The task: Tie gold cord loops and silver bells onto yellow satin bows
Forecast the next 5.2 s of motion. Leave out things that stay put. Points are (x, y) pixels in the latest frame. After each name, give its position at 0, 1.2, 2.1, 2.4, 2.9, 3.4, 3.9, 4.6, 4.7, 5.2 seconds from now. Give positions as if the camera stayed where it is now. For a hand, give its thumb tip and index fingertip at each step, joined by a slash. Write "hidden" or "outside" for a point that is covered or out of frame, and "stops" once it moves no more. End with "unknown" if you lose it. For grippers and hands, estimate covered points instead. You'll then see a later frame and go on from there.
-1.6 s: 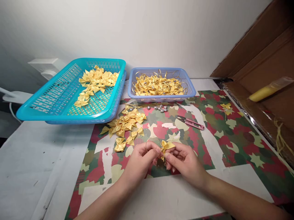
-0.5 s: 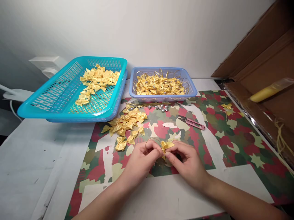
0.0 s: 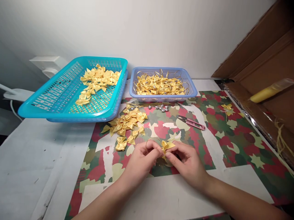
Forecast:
yellow satin bow with bell and cord loop: (166, 147) (164, 149) (167, 147) (168, 147) (165, 144) (165, 153) (167, 156) (169, 158) (169, 157) (164, 153)
left hand: (162, 151)/(160, 157) (159, 153)/(158, 159) (168, 150)/(165, 156) (170, 151)/(165, 158) (164, 148)/(158, 157) (165, 157)/(158, 162) (157, 156)/(160, 160) (161, 159)/(162, 162) (161, 158)/(162, 161) (156, 153)/(158, 158)
right hand: (166, 153)/(166, 159) (165, 154)/(166, 162) (169, 153)/(169, 161) (169, 152)/(169, 161) (177, 148)/(173, 145) (171, 150)/(170, 145) (180, 148)/(175, 141) (176, 155)/(175, 152) (176, 152)/(177, 151) (187, 146)/(186, 147)

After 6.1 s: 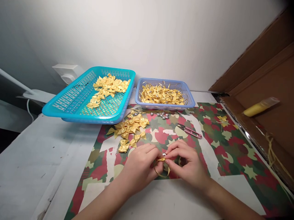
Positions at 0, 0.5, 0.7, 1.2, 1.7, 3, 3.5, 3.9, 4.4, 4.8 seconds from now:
yellow satin bow with bell and cord loop: (162, 160) (163, 159) (163, 159) (161, 159) (162, 158) (165, 156) (164, 156) (164, 152) (163, 151) (163, 154)
needle with gold thread: hidden hidden hidden hidden hidden (204, 139) (244, 132) (182, 162) (185, 164) (183, 162)
left hand: (159, 159)/(160, 164) (159, 159)/(160, 164) (158, 159)/(159, 164) (158, 158)/(159, 163) (158, 157)/(159, 162) (157, 157)/(156, 162) (155, 157)/(155, 161) (157, 153)/(157, 159) (156, 153)/(156, 158) (162, 154)/(156, 161)
right hand: (167, 159)/(165, 162) (168, 159)/(170, 163) (168, 159)/(170, 162) (166, 159)/(165, 161) (167, 158)/(166, 158) (212, 136)/(211, 137) (244, 130)/(244, 132) (187, 152)/(187, 159) (192, 152)/(191, 160) (189, 148)/(190, 157)

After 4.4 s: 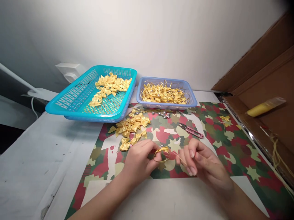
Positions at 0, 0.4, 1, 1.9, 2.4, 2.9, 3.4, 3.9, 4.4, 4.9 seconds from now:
yellow satin bow with bell and cord loop: (164, 150) (164, 153) (166, 159) (166, 162) (165, 162) (164, 161) (165, 160) (167, 165) stops
needle with gold thread: (186, 164) (184, 161) (217, 124) (209, 64) (219, 62) (226, 67) (234, 81) (235, 103) (173, 134) (155, 126)
left hand: (156, 152)/(157, 157) (163, 153)/(157, 160) (162, 161)/(159, 165) (162, 166)/(160, 169) (163, 165)/(160, 168) (163, 162)/(158, 166) (163, 155)/(158, 163) (141, 143)/(156, 145) (145, 120)/(146, 128) (164, 136)/(167, 146)
right hand: (193, 151)/(192, 159) (190, 148)/(191, 156) (211, 124)/(212, 128) (204, 69)/(209, 71) (214, 66)/(219, 69) (220, 72)/(226, 73) (225, 85)/(235, 86) (241, 91)/(242, 99) (175, 135)/(176, 140) (157, 123)/(154, 126)

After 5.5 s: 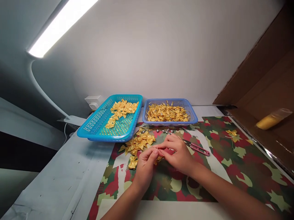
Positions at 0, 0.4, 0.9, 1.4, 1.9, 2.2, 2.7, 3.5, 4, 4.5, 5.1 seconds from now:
yellow satin bow with bell and cord loop: (158, 159) (158, 159) (158, 159) (169, 157) (165, 149) (155, 151) (173, 160) stops
needle with gold thread: (157, 149) (159, 150) (163, 154) (175, 148) (178, 142) (178, 143) (174, 150) (176, 139) (182, 141) (196, 142) (195, 141)
left hand: (159, 149)/(163, 158) (163, 154)/(168, 167) (167, 158)/(174, 166) (168, 162)/(172, 147) (162, 157)/(166, 150) (159, 154)/(156, 159) (163, 162)/(162, 167) (163, 161)/(166, 163) (167, 160)/(171, 159) (168, 164)/(174, 161) (191, 148)/(191, 148)
right hand: (159, 148)/(156, 148) (158, 152)/(153, 148) (168, 157)/(166, 159) (177, 147)/(176, 149) (183, 140)/(183, 144) (183, 142)/(184, 146) (178, 149)/(181, 153) (177, 136)/(179, 140) (185, 139)/(188, 143) (199, 141)/(202, 145) (200, 140)/(201, 143)

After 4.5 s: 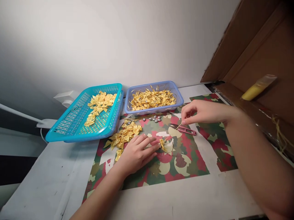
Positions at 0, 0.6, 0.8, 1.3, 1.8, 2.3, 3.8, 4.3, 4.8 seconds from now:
needle with gold thread: (180, 125) (177, 125) (180, 126) (181, 126) (187, 126) (165, 139) stops
left hand: (155, 152)/(160, 147) (175, 132)/(175, 132) (174, 138)/(177, 140) (166, 142)/(170, 143) (164, 141)/(164, 145) (166, 141)/(165, 147) (165, 143)/(166, 146) (166, 138)/(163, 136) (163, 143)/(162, 141)
right hand: (182, 124)/(186, 127) (182, 122)/(183, 126) (183, 125)/(186, 129) (185, 124)/(188, 128) (188, 126)/(189, 124) (167, 141)/(171, 143) (168, 140)/(172, 144) (170, 138)/(172, 143) (173, 137)/(173, 141)

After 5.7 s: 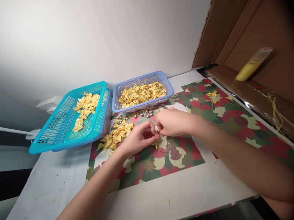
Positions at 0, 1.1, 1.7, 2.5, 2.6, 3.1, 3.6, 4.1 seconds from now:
needle with gold thread: (159, 135) (158, 137) (159, 136) (159, 136) (158, 136) (145, 139) (151, 130) (158, 140)
left hand: (159, 137)/(154, 134) (154, 142)/(156, 142) (158, 143)/(158, 145) (156, 140)/(155, 144) (156, 140)/(155, 143) (148, 142)/(149, 144) (153, 134)/(152, 139) (152, 136)/(152, 140)
right hand: (164, 130)/(166, 134) (164, 133)/(167, 137) (164, 134)/(168, 137) (165, 132)/(168, 136) (164, 132)/(167, 136) (152, 136)/(154, 141) (156, 126)/(157, 129) (163, 142)/(158, 145)

